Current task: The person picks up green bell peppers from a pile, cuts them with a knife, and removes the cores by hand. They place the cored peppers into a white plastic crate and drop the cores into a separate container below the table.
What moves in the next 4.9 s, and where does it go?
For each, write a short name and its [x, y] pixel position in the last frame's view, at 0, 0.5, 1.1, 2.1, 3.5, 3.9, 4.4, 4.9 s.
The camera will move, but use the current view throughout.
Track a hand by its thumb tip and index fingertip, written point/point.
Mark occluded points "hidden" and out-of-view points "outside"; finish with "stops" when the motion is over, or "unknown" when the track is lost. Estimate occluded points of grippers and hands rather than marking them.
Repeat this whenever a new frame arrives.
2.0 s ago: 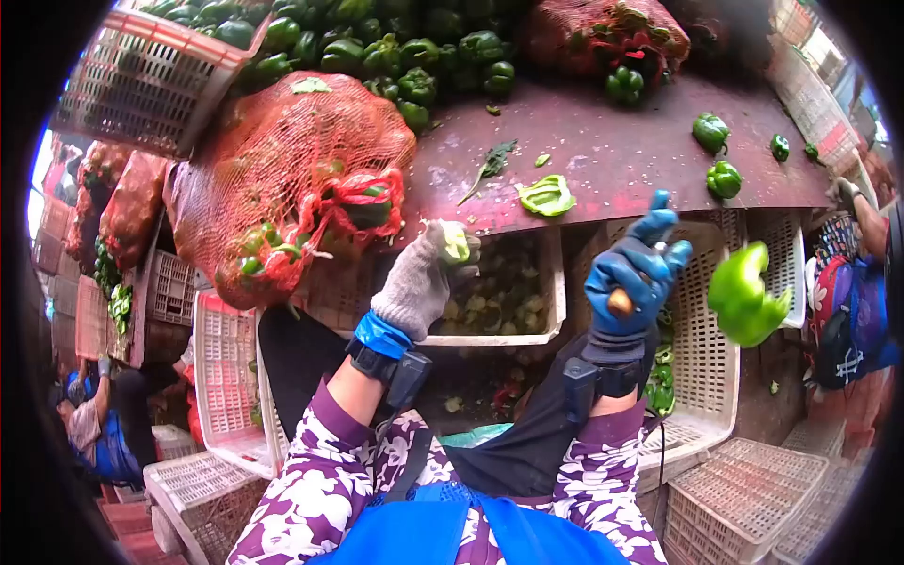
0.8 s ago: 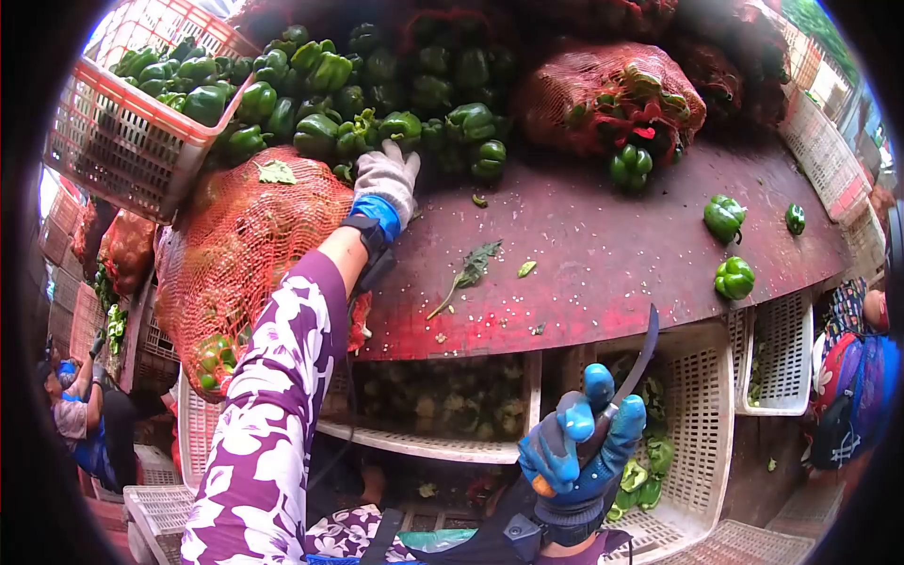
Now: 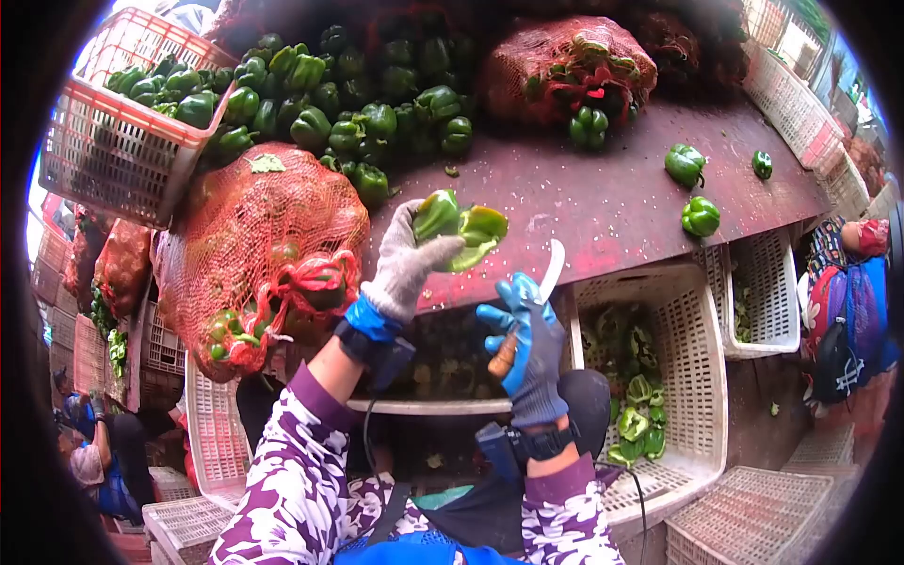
curved knife with wooden handle: [538, 299] [507, 302] [484, 314] [222, 393] [158, 432] [316, 396] [319, 401] [359, 372]
split green bell pepper: [459, 230] [437, 333] [405, 349] [260, 452] [311, 427] [271, 426] [264, 423] [313, 408]
left hand: [458, 241]/[437, 204] [406, 355]/[419, 310] [412, 367]/[418, 339] [325, 407]/[321, 386] [321, 416]/[314, 395] [278, 408]/[275, 386] [265, 404]/[279, 397] [246, 415]/[275, 417]
right hand: [523, 287]/[518, 278] [452, 323]/[460, 310] [426, 339]/[436, 324] [221, 413]/[216, 374] [156, 437]/[155, 405] [298, 415]/[307, 385] [306, 425]/[303, 387] [338, 387]/[343, 362]

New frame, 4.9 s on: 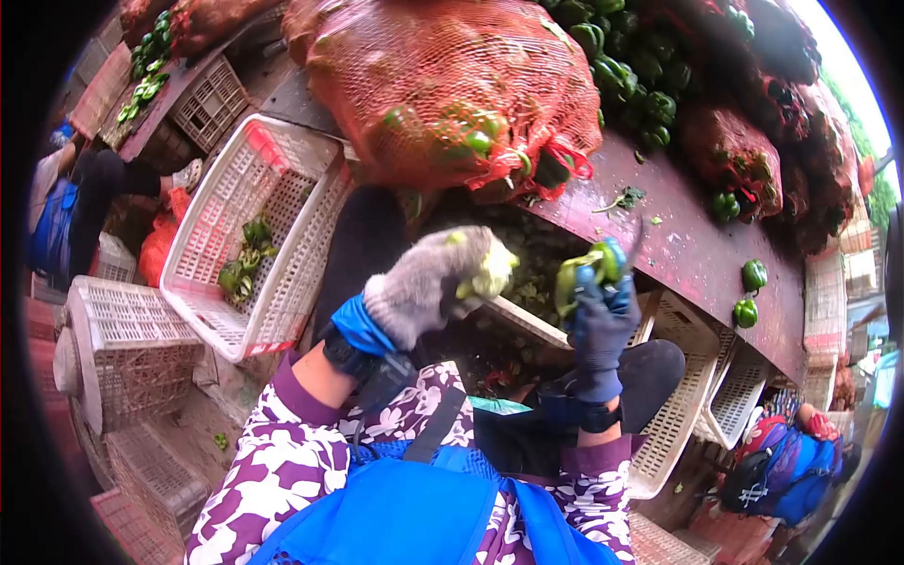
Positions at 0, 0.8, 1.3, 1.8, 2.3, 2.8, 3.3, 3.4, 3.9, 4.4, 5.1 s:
curved knife with wooden handle: [627, 268] [518, 251] [568, 255] [555, 259] [445, 122] [679, 268] [690, 272] [688, 271] [677, 267] [671, 251] [624, 248]
split green bell pepper: [586, 275] [493, 265] [518, 269] [507, 268] [568, 266] hidden hidden hidden hidden hidden hidden
large dark green bell pepper: [660, 107] [660, 107] [660, 107] [660, 107] [660, 107] [660, 107] [668, 113] [671, 116] [645, 153] [637, 231] [612, 228]
bright green lobed bell pepper: [655, 137] [655, 137] [655, 137] [655, 137] [655, 137] [655, 137] [655, 137] [655, 142] [664, 190] [678, 184] [678, 184]
left hand: [485, 237]/[501, 258] [475, 266]/[485, 240] [503, 291]/[509, 257] [469, 288]/[484, 258] [553, 285]/[575, 234] [684, 157]/[694, 129] [676, 127]/[676, 101] [677, 133]/[675, 105] [668, 168]/[656, 145] [640, 256]/[653, 200] [610, 242]/[621, 196]
right hand: [587, 268]/[600, 250] [481, 277]/[504, 231] [533, 256]/[525, 255] [512, 261]/[516, 254] [410, 172]/[464, 97] [671, 255]/[661, 246] [682, 260]/[669, 253] [680, 260]/[668, 251] [673, 253]/[666, 246] [666, 244]/[660, 229] [614, 257]/[611, 263]

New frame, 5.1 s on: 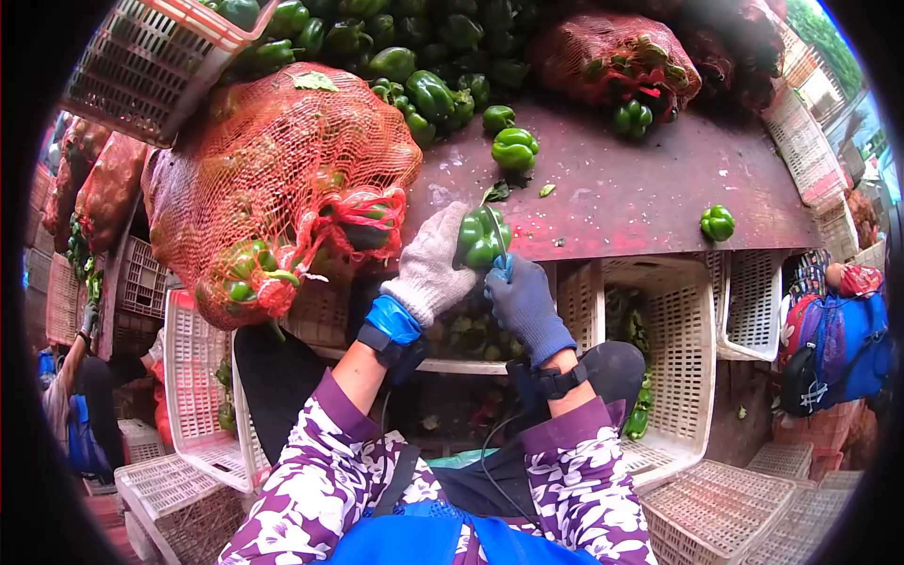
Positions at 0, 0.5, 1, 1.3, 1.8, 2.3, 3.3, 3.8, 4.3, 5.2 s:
curved knife with wooden handle: [501, 254] [498, 263] [499, 257] [496, 270] [503, 269] [501, 263] [512, 219] [553, 234] [160, 324] [483, 327]
large dark green bell pepper: [482, 237] [481, 241] [484, 233] [485, 235] [488, 226] [475, 230] [491, 232] [476, 237] [444, 314] [439, 333]
left hand: [477, 260]/[459, 205] [469, 267]/[457, 210] [485, 259]/[455, 203] [489, 262]/[460, 208] [500, 247]/[467, 203] [470, 241]/[451, 208] [476, 249]/[479, 204] [443, 248]/[445, 218] [406, 307]/[410, 282] [419, 337]/[402, 283]
right hand: [491, 272]/[495, 278] [489, 283]/[499, 283] [493, 273]/[500, 276] [480, 274]/[484, 278] [489, 270]/[492, 272] [480, 269]/[483, 280] [494, 241]/[496, 226] [522, 237]/[519, 229] [163, 361]/[167, 309] [465, 330]/[451, 331]

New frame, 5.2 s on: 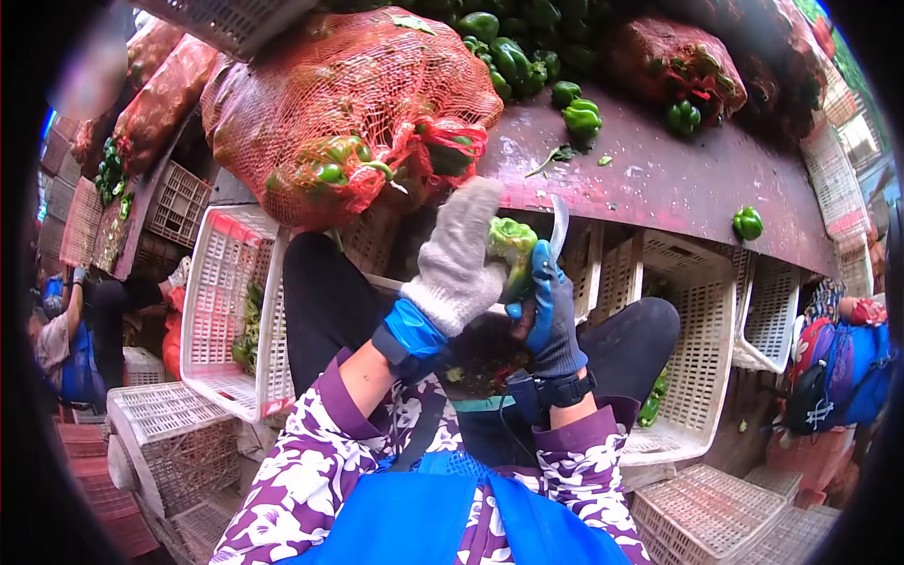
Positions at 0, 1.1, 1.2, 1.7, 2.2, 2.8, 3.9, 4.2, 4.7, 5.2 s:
curved knife with wooden handle: [554, 251] [564, 260] [570, 261] [566, 267] [563, 270] [597, 231] [680, 381] [679, 359] [676, 323] [671, 288]
large dark green bell pepper: [510, 254] [505, 275] [510, 267] [511, 249] [513, 277] [453, 284] hidden hidden hidden hidden
left hand: [494, 252]/[498, 189] [485, 236]/[492, 242] [471, 221]/[483, 224] [506, 263]/[508, 229] [500, 277]/[499, 253] [454, 265]/[461, 262] [435, 267]/[440, 262] [430, 251]/[436, 246] [439, 252]/[442, 246] [488, 250]/[484, 241]
right hand: [540, 249]/[520, 255] [527, 267]/[521, 254] [535, 264]/[529, 254] [525, 273]/[546, 231] [526, 272]/[529, 263] [564, 217]/[546, 205] [727, 326]/[725, 281] [724, 305]/[715, 259] [718, 293]/[706, 250] [678, 285]/[653, 260]

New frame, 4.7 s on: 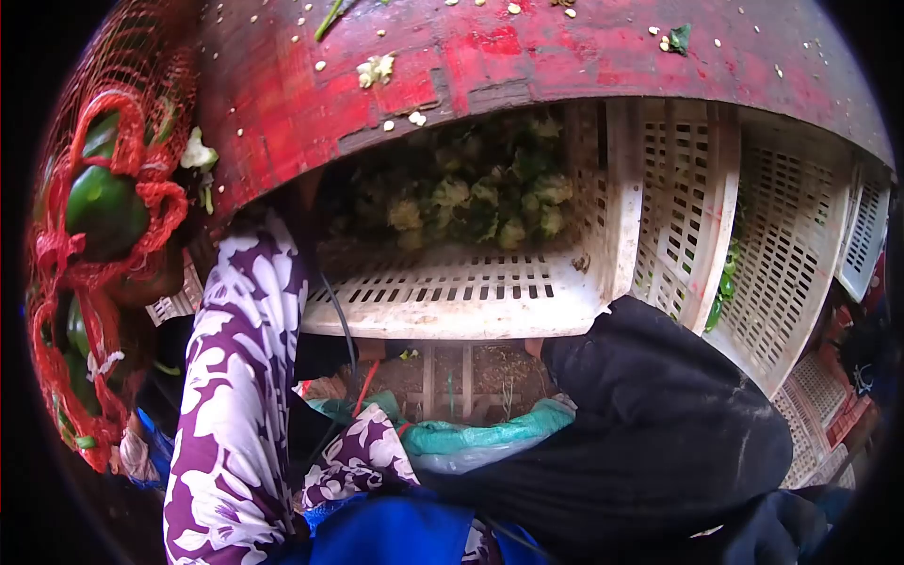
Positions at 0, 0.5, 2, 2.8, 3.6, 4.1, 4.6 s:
curved knife with wooden handle: outside [746, 564] outside outside outside outside outside
left hand: [335, 185]/[341, 167] [351, 232]/[344, 203] outside outside outside/[333, 539] outside [392, 556]/outside

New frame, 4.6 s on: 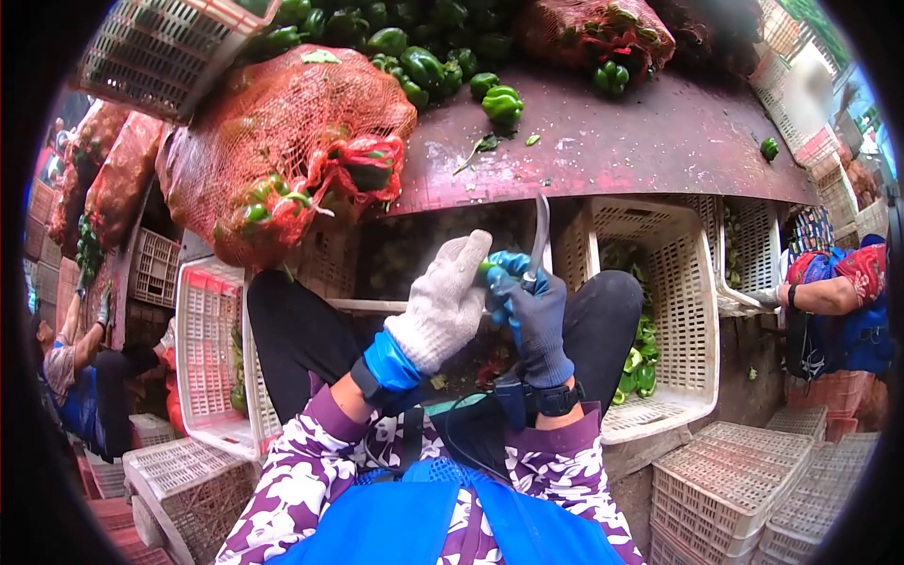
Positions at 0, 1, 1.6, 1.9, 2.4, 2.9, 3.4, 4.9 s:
curved knife with wooden handle: [535, 261] [617, 242] [497, 177] [484, 172] [483, 184] [478, 176] [478, 178] [499, 148]
bright green lobed bell pepper: [501, 105] [523, 107] [471, 157] [467, 155] [466, 156] [486, 158] [490, 164] [499, 166]
left hand: [466, 289]/[485, 239] [510, 119]/[514, 90] [473, 182]/[453, 143] [469, 177]/[453, 146] [467, 171]/[448, 149] [476, 172]/[463, 154] [478, 164]/[465, 158] [473, 166]/[475, 135]
right hand: [495, 273]/[492, 266] [602, 238]/[580, 222] [479, 195]/[481, 203] [469, 196]/[473, 206] [472, 202]/[478, 209] [476, 198]/[481, 204] [478, 202]/[481, 206] [482, 160]/[499, 152]

